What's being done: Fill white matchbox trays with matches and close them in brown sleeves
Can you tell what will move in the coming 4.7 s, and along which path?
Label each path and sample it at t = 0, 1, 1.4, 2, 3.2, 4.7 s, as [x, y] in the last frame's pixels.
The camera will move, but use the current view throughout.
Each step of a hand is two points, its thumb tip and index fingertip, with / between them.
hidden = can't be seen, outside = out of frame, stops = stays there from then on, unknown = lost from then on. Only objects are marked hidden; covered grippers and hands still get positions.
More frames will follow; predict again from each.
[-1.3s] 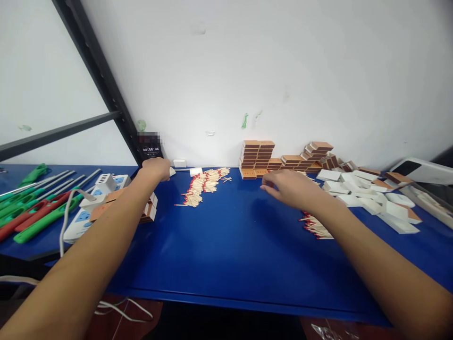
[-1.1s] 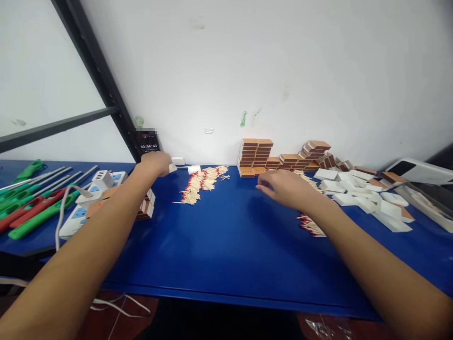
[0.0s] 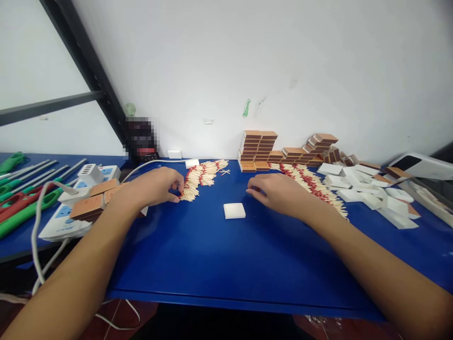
white matchbox tray: [234, 211] [234, 211] [234, 211] [231, 208] [229, 206] [251, 242]
few red-tipped matches: [225, 172] [225, 172] [225, 172] [225, 172] [229, 206] hidden
red-tipped match: hidden hidden hidden hidden [231, 176] [217, 192]
left hand: [178, 200]/[180, 194] [200, 186]/[197, 186] [203, 186]/[203, 182] [224, 215]/[221, 203] [226, 213]/[223, 205] [241, 251]/[236, 240]
right hand: [250, 189]/[252, 193] [249, 192]/[251, 195] [234, 220]/[239, 209] [227, 174]/[228, 171] [234, 206]/[237, 210] [213, 193]/[221, 195]

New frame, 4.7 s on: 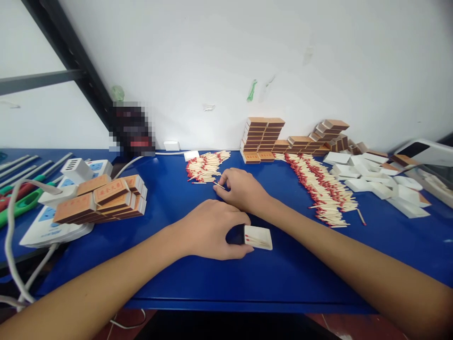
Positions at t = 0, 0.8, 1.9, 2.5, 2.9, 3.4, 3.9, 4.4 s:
white matchbox tray: [258, 237] [233, 199] [207, 157] [230, 190] [229, 187] [207, 157] [219, 175] [231, 187]
red-tipped match: [221, 186] [234, 198] hidden hidden hidden hidden hidden hidden
red-tipped match: hidden hidden [212, 186] [232, 183] hidden hidden hidden hidden
red-tipped match: hidden hidden hidden hidden hidden [210, 188] [238, 184] [231, 185]
left hand: [250, 249]/[243, 237] [230, 208]/[225, 200] [205, 164]/[199, 159] [228, 199]/[225, 190] [225, 196]/[223, 187] [206, 167]/[201, 159] [215, 182]/[210, 180] [227, 195]/[226, 188]
right hand: [215, 187]/[224, 188] [238, 192]/[243, 198] [221, 183]/[220, 186] [241, 180]/[242, 183] [238, 179]/[238, 180] [216, 188]/[218, 189] [248, 180]/[252, 184] [238, 180]/[240, 185]

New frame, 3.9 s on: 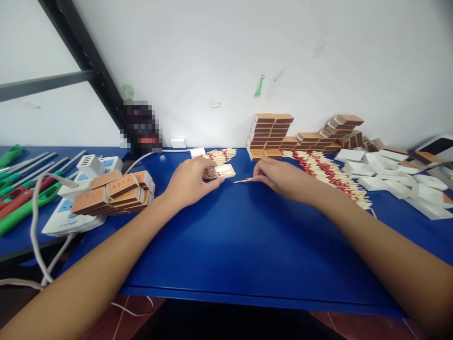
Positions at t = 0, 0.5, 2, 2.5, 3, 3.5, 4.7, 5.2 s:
white matchbox tray: [225, 171] [237, 183] [232, 173] [213, 151] [226, 170] [228, 172] [226, 169] [222, 165]
red-tipped match: hidden hidden hidden [204, 186] [240, 182] [243, 179] [243, 184] [243, 184]
left hand: [221, 178]/[216, 176] [233, 191]/[232, 184] [227, 178]/[224, 174] [212, 161]/[208, 154] [223, 176]/[218, 173] [225, 178]/[218, 179] [221, 176]/[217, 173] [219, 173]/[212, 173]
right hand: [255, 176]/[258, 181] [245, 176]/[246, 181] [242, 170]/[243, 176] [210, 187]/[213, 188] [246, 181]/[252, 183] [247, 175]/[247, 178] [251, 162]/[242, 160] [248, 179]/[248, 182]

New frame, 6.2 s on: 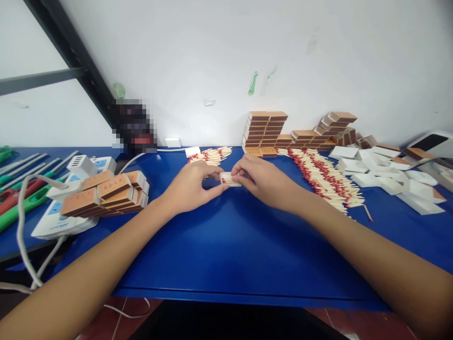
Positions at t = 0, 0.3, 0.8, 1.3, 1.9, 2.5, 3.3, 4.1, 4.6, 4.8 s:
white matchbox tray: [229, 179] [212, 156] [207, 151] [209, 152] [210, 159] [224, 170] [209, 155] [215, 166] stops
red-tipped match: hidden hidden hidden [206, 178] [221, 169] [224, 165] hidden hidden hidden hidden
red-tipped match: hidden hidden hidden hidden hidden hidden [220, 170] [229, 171] [230, 182] [230, 184]
left hand: [227, 184]/[226, 180] [212, 164]/[208, 161] [206, 159]/[202, 153] [206, 161]/[202, 155] [209, 167]/[205, 164] [221, 176]/[218, 173] [205, 162]/[202, 155] [210, 174]/[207, 170] stops
right hand: [237, 174]/[237, 177] [235, 165]/[234, 168] [214, 178]/[213, 178] [213, 177]/[210, 177] [228, 167]/[232, 170] [229, 158]/[234, 162] [223, 170]/[225, 172] [236, 171]/[239, 174] [241, 182]/[240, 185] [238, 183]/[241, 187]

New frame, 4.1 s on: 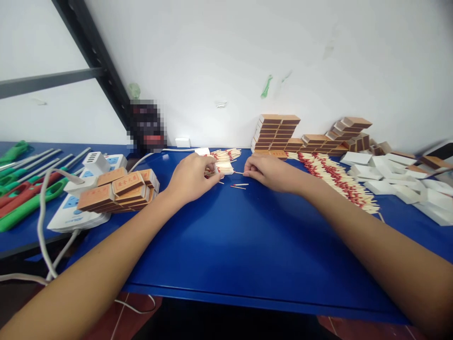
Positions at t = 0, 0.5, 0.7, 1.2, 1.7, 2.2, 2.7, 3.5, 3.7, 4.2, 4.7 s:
white matchbox tray: [224, 167] [225, 167] [225, 169] [233, 174] [220, 155] [221, 156] [221, 161] [221, 162] [227, 167] [220, 158] [220, 160]
red-tipped match: [239, 173] [239, 184] [239, 186] [232, 170] hidden hidden hidden hidden hidden hidden hidden
red-tipped match: [238, 188] [238, 188] [238, 188] [238, 188] [235, 190] [219, 183] [222, 183] [223, 184] [230, 164] hidden hidden
left hand: [220, 175]/[216, 171] [220, 175]/[216, 172] [220, 175]/[216, 174] [230, 179]/[226, 178] [218, 164]/[213, 163] [217, 164]/[214, 161] [218, 167]/[214, 167] [218, 169]/[214, 167] [224, 174]/[221, 169] [218, 165]/[213, 165] [218, 167]/[213, 167]
right hand: [245, 173]/[249, 176] [250, 184]/[249, 187] [248, 185]/[251, 189] [241, 169]/[242, 172] [238, 185]/[244, 184] [222, 185]/[225, 187] [230, 182]/[233, 184] [230, 180]/[233, 183] [237, 167]/[240, 168] [235, 171]/[235, 170] [242, 168]/[244, 170]

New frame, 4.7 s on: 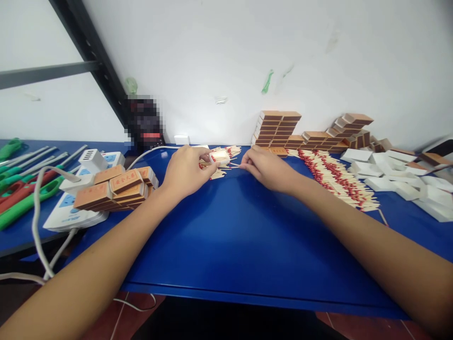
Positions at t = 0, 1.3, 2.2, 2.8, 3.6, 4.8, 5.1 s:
white matchbox tray: [220, 157] [221, 153] [221, 155] [231, 166] [219, 152] [229, 165] [226, 160]
red-tipped match: hidden [216, 182] [218, 184] [231, 163] hidden hidden hidden
red-tipped match: hidden hidden hidden hidden [221, 179] [230, 160] hidden
left hand: [218, 164]/[213, 164] [217, 160]/[214, 157] [218, 162]/[214, 161] [229, 173]/[225, 168] [214, 160]/[211, 158] [226, 171]/[223, 167] [224, 167]/[220, 164]
right hand: [243, 164]/[244, 167] [223, 180]/[221, 180] [225, 182]/[225, 183] [236, 163]/[237, 164] [229, 174]/[228, 174] [236, 162]/[237, 163] [235, 159]/[234, 163]

